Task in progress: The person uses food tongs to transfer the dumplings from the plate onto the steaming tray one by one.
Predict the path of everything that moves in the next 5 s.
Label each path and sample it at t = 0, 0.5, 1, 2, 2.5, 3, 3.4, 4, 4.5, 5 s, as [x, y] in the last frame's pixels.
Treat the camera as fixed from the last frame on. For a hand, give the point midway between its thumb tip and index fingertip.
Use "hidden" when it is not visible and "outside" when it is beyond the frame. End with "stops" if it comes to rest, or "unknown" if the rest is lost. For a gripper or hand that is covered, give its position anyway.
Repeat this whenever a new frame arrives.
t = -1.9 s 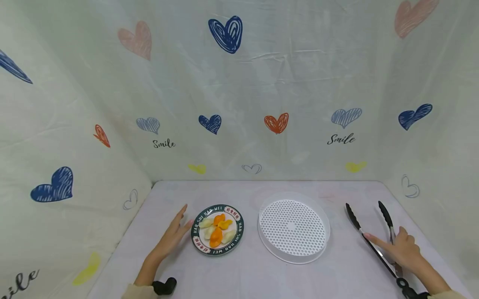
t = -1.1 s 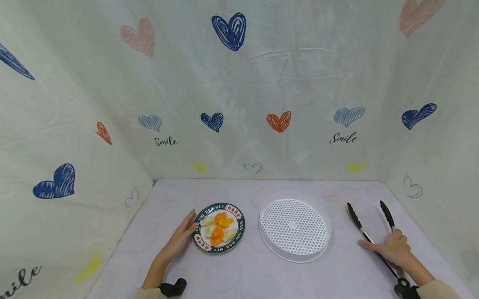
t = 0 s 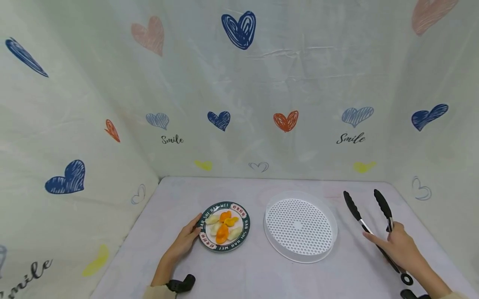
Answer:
black-tipped food tongs: [378, 232] [360, 228] [320, 229] [268, 245] [260, 247] stops
right hand: [381, 234] [359, 234] [317, 231] [268, 251] [260, 251] stops

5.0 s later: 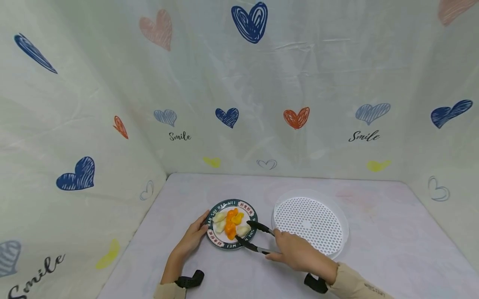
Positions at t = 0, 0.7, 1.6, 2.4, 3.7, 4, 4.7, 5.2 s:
black-tipped food tongs: [269, 244] [269, 242] [272, 237] [303, 223] [318, 220] [317, 221] [312, 220] [292, 226]
white dumpling: [243, 230] [245, 227] [246, 220] [275, 199] [297, 202] [294, 202] stops
right hand: [269, 249] [268, 249] [268, 242] [299, 223] [318, 226] [318, 226] [311, 221] [288, 228]

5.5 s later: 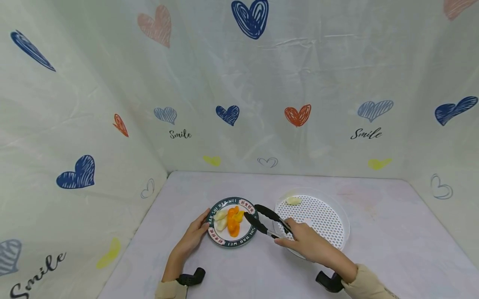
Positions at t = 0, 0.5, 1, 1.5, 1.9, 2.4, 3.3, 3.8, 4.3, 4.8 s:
black-tipped food tongs: [282, 233] [267, 243] [260, 245] [259, 246] [260, 245] [262, 244] [292, 232] [312, 230] stops
orange dumpling: [234, 228] [234, 228] [234, 228] [234, 226] [234, 225] [235, 224] [261, 207] [282, 204] [285, 209] [285, 211]
right hand: [277, 235] [263, 246] [256, 246] [255, 250] [255, 251] [257, 249] [287, 235] [309, 231] stops

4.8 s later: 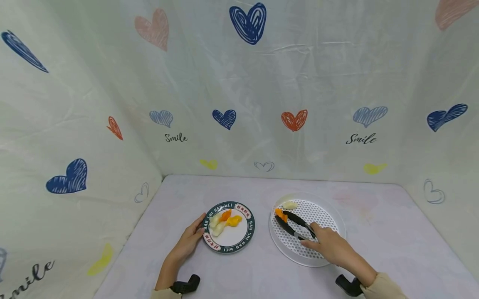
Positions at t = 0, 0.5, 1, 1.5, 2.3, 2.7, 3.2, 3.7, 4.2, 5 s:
black-tipped food tongs: [307, 235] [308, 235] [309, 231] [283, 234] [258, 239] [256, 240] [258, 240] [258, 239] [261, 239] [294, 235]
yellow dumpling: [234, 221] [234, 221] [234, 221] [234, 221] [234, 221] [234, 221] [236, 220] [237, 220] [238, 218] [265, 210]
right hand: [305, 236] [306, 237] [306, 233] [278, 236] [256, 242] [253, 245] [254, 246] [254, 246] [257, 244] [290, 238]

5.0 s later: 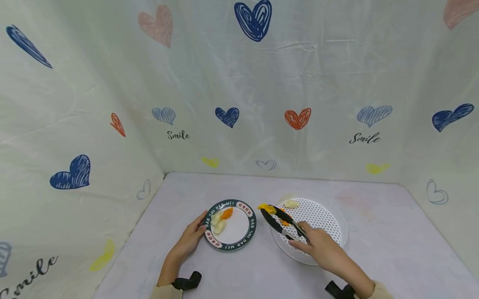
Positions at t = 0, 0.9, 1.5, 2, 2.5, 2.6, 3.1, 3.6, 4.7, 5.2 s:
black-tipped food tongs: [296, 234] [321, 233] [322, 234] [323, 234] [323, 231] [322, 230] [296, 227] [268, 227] [253, 226] [253, 227]
yellow dumpling: [267, 208] [295, 210] [297, 211] stops
right hand: [291, 236] [318, 236] [319, 238] [321, 237] [321, 234] [320, 232] [291, 228] [263, 230] [249, 228] [249, 230]

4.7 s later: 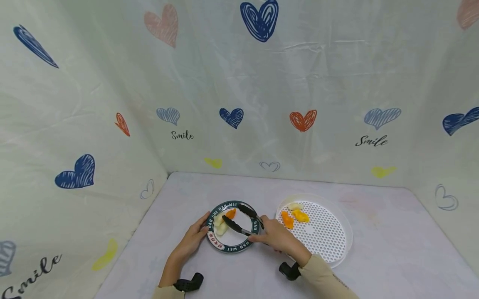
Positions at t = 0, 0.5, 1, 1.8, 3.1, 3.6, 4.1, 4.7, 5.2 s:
black-tipped food tongs: [256, 228] [256, 229] [255, 229] [256, 232] [288, 238] [311, 236] [327, 232] [336, 230] [335, 228]
orange dumpling: [231, 213] [231, 213] [232, 214] [235, 213] [258, 213] [283, 209] [301, 206] [312, 205] [314, 205]
right hand: [252, 231] [252, 232] [251, 231] [251, 234] [282, 238] [308, 236] [326, 234] [336, 232] [336, 232]

